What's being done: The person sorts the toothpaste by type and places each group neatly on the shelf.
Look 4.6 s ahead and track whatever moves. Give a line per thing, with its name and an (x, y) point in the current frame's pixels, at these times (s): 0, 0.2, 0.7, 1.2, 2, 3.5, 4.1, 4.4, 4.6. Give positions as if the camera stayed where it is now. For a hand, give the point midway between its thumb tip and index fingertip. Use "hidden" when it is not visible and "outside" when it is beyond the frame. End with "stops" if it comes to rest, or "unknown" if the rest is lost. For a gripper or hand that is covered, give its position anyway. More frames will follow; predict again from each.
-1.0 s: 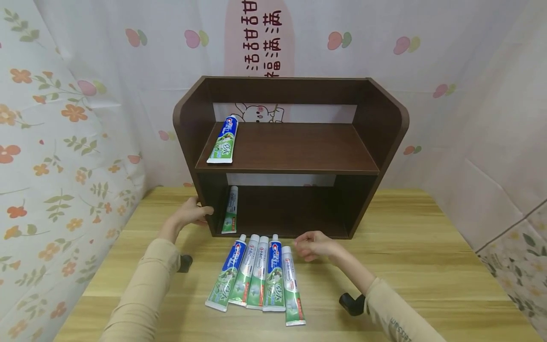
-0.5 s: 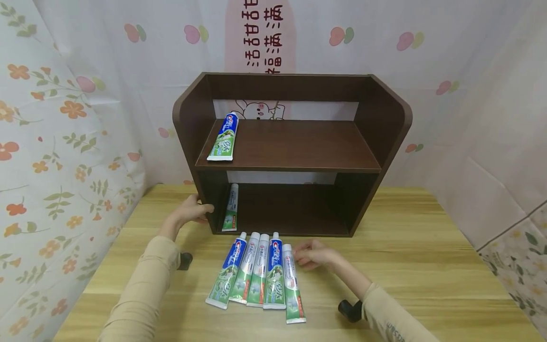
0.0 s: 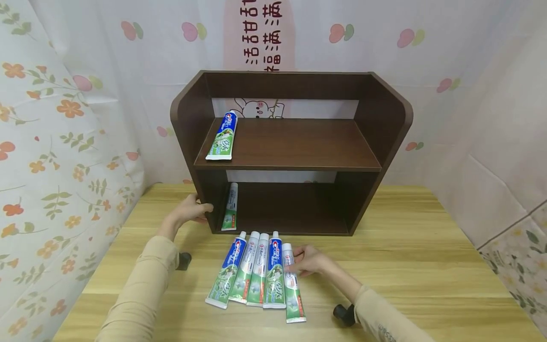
white and green toothpaste tube: (292, 283) (292, 283) (293, 278) (292, 269) (288, 256) (276, 222) (272, 216) (268, 214) (267, 211)
right hand: (291, 264) (290, 269) (290, 269) (289, 260) (286, 246) (278, 213) (273, 207) (270, 205) (269, 202)

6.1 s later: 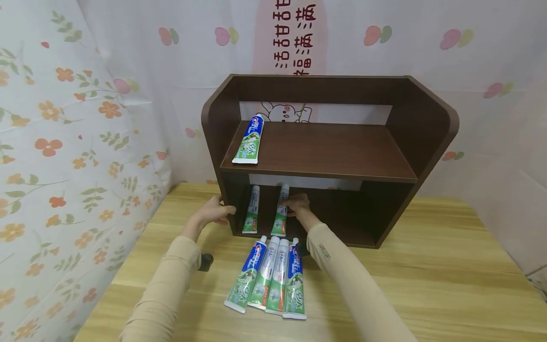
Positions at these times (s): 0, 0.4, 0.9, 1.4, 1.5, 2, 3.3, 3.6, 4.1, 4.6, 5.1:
right hand: (286, 202) (282, 200) (284, 204) (292, 209) (294, 211) (302, 219) (299, 269) (297, 270) (295, 277) (296, 282) (300, 279)

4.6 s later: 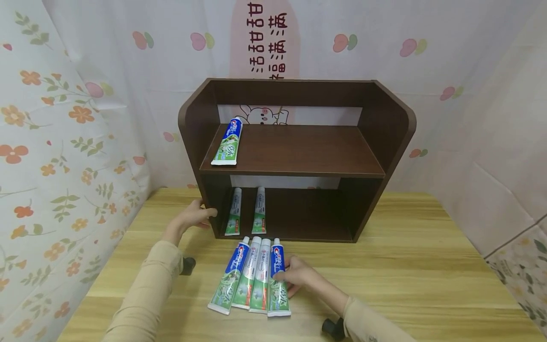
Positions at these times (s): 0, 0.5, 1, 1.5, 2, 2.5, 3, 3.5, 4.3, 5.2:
blue and green toothpaste tube: (278, 277) (280, 276) (285, 272) (281, 262) (274, 255) (274, 252) (277, 248) (278, 243) (272, 228) (277, 185)
right hand: (279, 279) (282, 275) (286, 267) (284, 256) (277, 250) (276, 246) (279, 242) (280, 237) (275, 221) (280, 181)

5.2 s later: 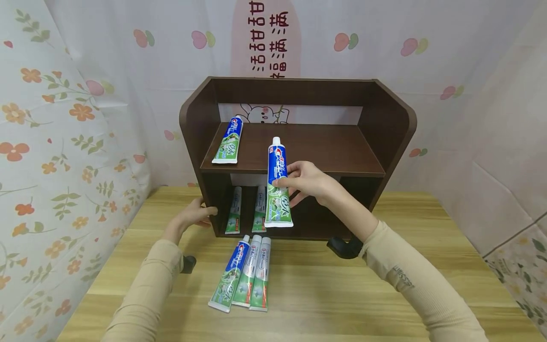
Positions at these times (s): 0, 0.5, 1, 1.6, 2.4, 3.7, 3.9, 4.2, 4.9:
blue and green toothpaste tube: (278, 184) (278, 171) (283, 153) (286, 141) stops
right hand: (280, 180) (281, 166) (287, 149) (292, 136) (296, 136) (297, 156) (295, 166) (287, 184) (271, 208)

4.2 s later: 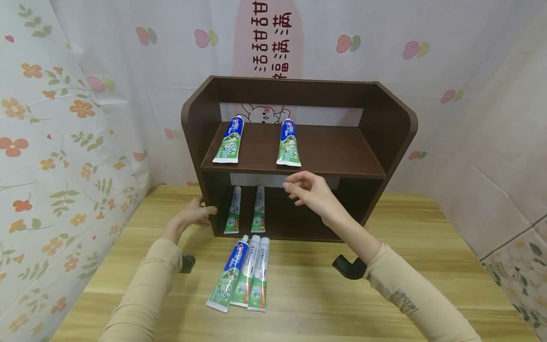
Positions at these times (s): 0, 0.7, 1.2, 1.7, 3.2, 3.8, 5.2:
white and green toothpaste tube: (261, 274) (261, 274) (261, 274) (261, 274) (266, 275) (276, 259) (292, 223)
right hand: (288, 184) (271, 208) (271, 224) (272, 243) (264, 258) (274, 249) (293, 216)

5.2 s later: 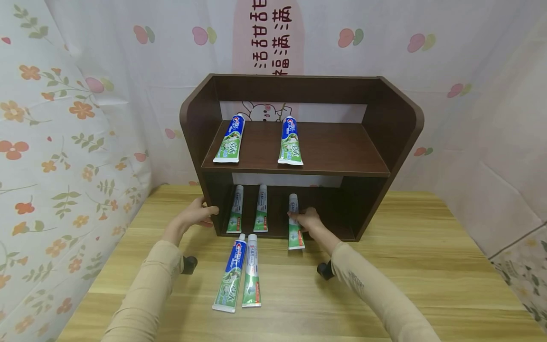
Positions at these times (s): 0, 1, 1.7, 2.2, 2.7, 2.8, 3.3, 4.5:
white and green toothpaste tube: (295, 222) (289, 212) stops
right hand: (296, 215) (292, 210) (289, 207) (289, 209) (294, 209) (294, 210) (295, 215) (260, 253)

